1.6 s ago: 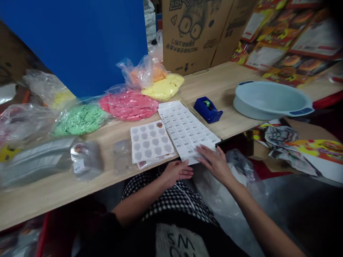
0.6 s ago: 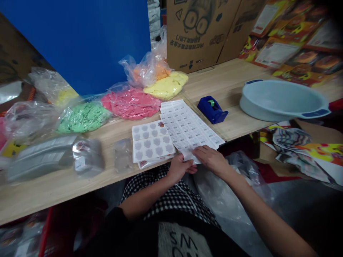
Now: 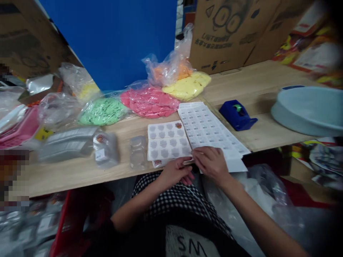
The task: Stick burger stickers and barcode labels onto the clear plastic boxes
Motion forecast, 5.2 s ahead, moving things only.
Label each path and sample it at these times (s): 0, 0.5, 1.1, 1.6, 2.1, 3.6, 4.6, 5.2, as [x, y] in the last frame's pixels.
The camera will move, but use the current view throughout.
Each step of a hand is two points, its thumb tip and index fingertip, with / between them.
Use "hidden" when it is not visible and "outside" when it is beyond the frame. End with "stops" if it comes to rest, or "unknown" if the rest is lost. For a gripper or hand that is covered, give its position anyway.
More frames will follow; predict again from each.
small white barcode label: [188, 161] [149, 155] [134, 159] stops
burger sticker: [178, 126] [178, 126] [178, 126] [178, 126] [178, 126] [179, 127] hidden [137, 137]
left hand: [194, 169]/[194, 163] [152, 163]/[154, 160] [139, 170]/[129, 148] [138, 169]/[129, 148] [138, 169]/[137, 154] [137, 166]/[141, 159] stops
right hand: [196, 158]/[191, 154] [150, 151]/[154, 153] [136, 157]/[140, 159] [136, 160]/[141, 161] [144, 150]/[147, 143] [179, 124]/[180, 126] [178, 128]/[177, 130] [136, 134]/[141, 135]

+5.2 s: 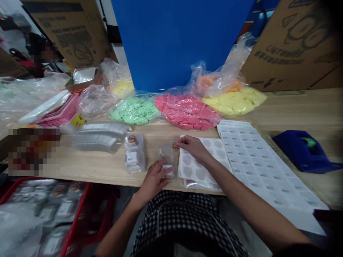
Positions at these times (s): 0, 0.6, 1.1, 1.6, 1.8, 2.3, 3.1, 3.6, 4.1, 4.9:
white barcode label sheet: [259, 167] [259, 167] [259, 167] [259, 167] [259, 167] [259, 167] [265, 166] [266, 169] [262, 168] [266, 159]
clear plastic clamshell box: [167, 161] [167, 161] [167, 161] [154, 150] [136, 150] [134, 151] [136, 148] stops
small white barcode label: [167, 168] [167, 168] [167, 168] [154, 161] [135, 157] [131, 157] [134, 154] stops
burger sticker: [175, 146] [167, 150] [167, 151] [153, 138] [130, 142] [131, 140] [133, 136] stops
left hand: [170, 181]/[173, 169] [170, 181]/[173, 170] [169, 181]/[173, 170] [159, 174]/[154, 155] [141, 169]/[135, 150] [134, 165]/[133, 151] [272, 213]/[260, 214] [298, 224]/[284, 206] [301, 220]/[286, 201] [287, 210]/[268, 201]
right hand: [176, 143]/[179, 144] [165, 147]/[168, 147] [168, 147]/[169, 144] [194, 143]/[192, 144] [201, 148]/[199, 149] [243, 168]/[240, 167] [290, 223]/[272, 206] [310, 225]/[293, 210] [305, 221]/[286, 207] outside/[340, 194]

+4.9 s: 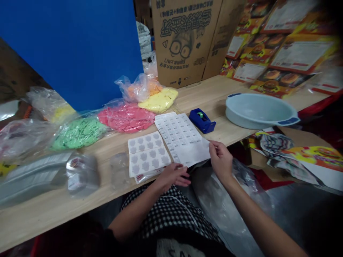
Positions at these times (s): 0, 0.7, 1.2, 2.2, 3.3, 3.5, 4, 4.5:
nearly empty sticker backing sheet: [148, 153] [148, 153] [148, 153] [149, 155] [244, 170] [242, 182] hidden hidden
small white barcode label: [206, 143] [130, 176] [118, 179] stops
left hand: [189, 168]/[186, 167] [136, 184]/[140, 178] [123, 190]/[110, 169] [121, 189]/[119, 175] [123, 182]/[122, 171] [123, 182]/[122, 171] [120, 185]/[120, 174] [121, 189]/[120, 176]
right hand: [211, 146]/[208, 145] [131, 169]/[134, 170] [118, 176]/[123, 177] [132, 167]/[135, 158] [270, 186]/[264, 177] [267, 195]/[258, 186] unknown

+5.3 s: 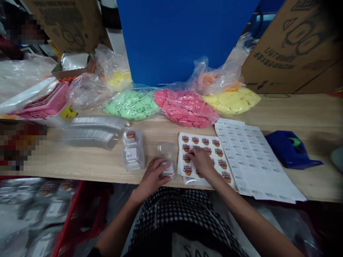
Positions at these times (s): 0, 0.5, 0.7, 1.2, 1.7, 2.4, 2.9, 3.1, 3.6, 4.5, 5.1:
clear plastic clamshell box: [167, 160] [167, 160] [167, 160] [167, 160] [167, 160] [168, 148] [170, 153] [168, 159] [96, 153] [133, 145] [134, 145]
clear plastic clamshell box: hidden hidden hidden hidden hidden hidden hidden [180, 166] [172, 160] [168, 158] [168, 158]
small white barcode label: [168, 169] [168, 169] [168, 169] [168, 169] [168, 169] [166, 160] [168, 164] [165, 172] [86, 161] [133, 154] [133, 151]
burger sticker: [187, 158] [188, 154] [173, 146] [167, 147] [167, 149] [165, 136] [167, 143] [166, 147] [101, 145] [132, 134] [132, 132]
left hand: [170, 179]/[172, 165] [170, 180]/[172, 165] [170, 179]/[172, 165] [170, 180]/[172, 164] [170, 179]/[172, 164] [171, 173]/[163, 151] [175, 180]/[169, 158] [168, 199]/[165, 166] [96, 176]/[98, 142] [136, 163]/[134, 147] [173, 185]/[176, 171]
right hand: [188, 153]/[188, 156] [190, 150]/[191, 154] [174, 141]/[176, 142] [167, 143]/[168, 144] [167, 144]/[166, 139] [182, 155]/[177, 160] [199, 160]/[189, 155] [201, 167]/[192, 163] [192, 159]/[185, 157] [198, 162]/[196, 165] [190, 164]/[191, 167]

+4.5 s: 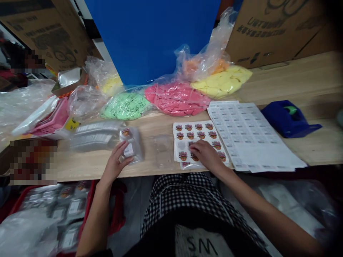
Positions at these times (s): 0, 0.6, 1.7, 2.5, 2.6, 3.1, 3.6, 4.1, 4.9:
white barcode label sheet: [250, 135] [250, 135] [250, 135] [250, 135] [250, 135] [250, 132] [254, 138] [260, 148] [251, 147]
burger sticker: [183, 156] [183, 156] [160, 138] stops
left hand: [132, 157]/[129, 144] [170, 172]/[170, 159] [168, 171]/[169, 160] [168, 171]/[168, 160] [167, 169]/[168, 159] [197, 168]/[201, 162] [262, 165]/[248, 161] [260, 172]/[253, 172] [249, 169]/[248, 169]
right hand: [191, 148]/[190, 151] [184, 151]/[186, 154] [160, 136]/[161, 137] [162, 136]/[161, 130] [168, 132]/[166, 128] [249, 162]/[249, 150] [264, 175]/[256, 165] [269, 181]/[258, 169] [283, 144]/[274, 144]

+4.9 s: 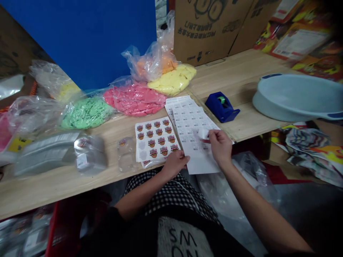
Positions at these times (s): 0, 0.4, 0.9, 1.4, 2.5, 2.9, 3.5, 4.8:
clear plastic clamshell box: [125, 154] [125, 154] [125, 154] [126, 157] [122, 155] [93, 153] [86, 154] [86, 154]
small white barcode label: [204, 133] [159, 151] [138, 152] [127, 164] [120, 163] [91, 165] [79, 162] [79, 162]
burger sticker: [123, 143] [123, 143] [123, 143] [123, 146] [115, 145] [80, 140] [78, 145] [78, 145]
left hand: [191, 158]/[192, 158] [170, 162]/[170, 158] [133, 170]/[129, 157] [129, 173]/[116, 155] [123, 171]/[108, 154] [95, 175]/[69, 158] [104, 164]/[101, 154] [202, 165]/[198, 158]
right hand: [211, 133]/[207, 134] [163, 160]/[159, 158] [135, 152]/[140, 153] [125, 160]/[129, 161] [130, 151]/[133, 151] [129, 151]/[131, 154] [196, 144]/[195, 144] [198, 153]/[194, 152]

